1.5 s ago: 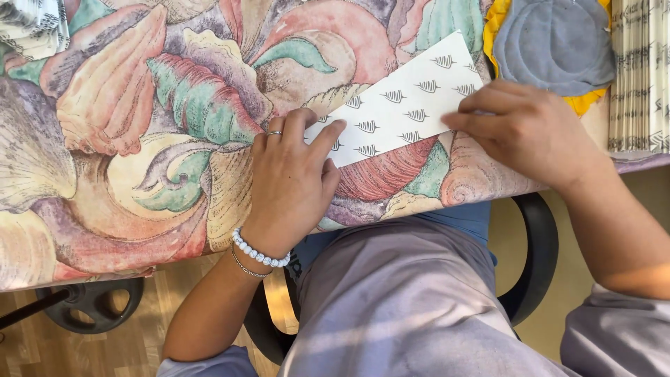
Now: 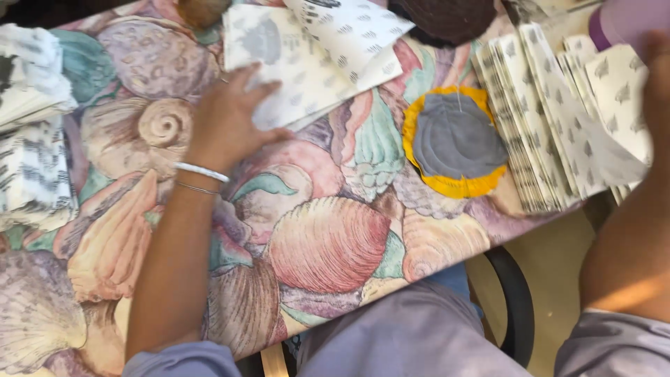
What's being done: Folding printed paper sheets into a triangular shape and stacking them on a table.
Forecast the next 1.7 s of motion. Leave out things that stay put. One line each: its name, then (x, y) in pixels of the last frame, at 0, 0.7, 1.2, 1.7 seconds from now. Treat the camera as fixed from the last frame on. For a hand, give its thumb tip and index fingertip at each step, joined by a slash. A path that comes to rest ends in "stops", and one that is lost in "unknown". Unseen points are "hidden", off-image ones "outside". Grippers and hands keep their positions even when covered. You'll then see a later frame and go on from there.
folded white printed paper: (586, 131) (550, 117) stops
unfolded white printed paper sheet: (335, 37) (284, 63) (289, 41) (294, 60)
left hand: (297, 138)/(280, 82) (278, 101)/(278, 102) (286, 123)/(275, 132) (284, 108)/(277, 92)
right hand: (662, 30)/(653, 19) (304, 121)/(306, 75) (325, 62)/(324, 47) (298, 100)/(292, 78)

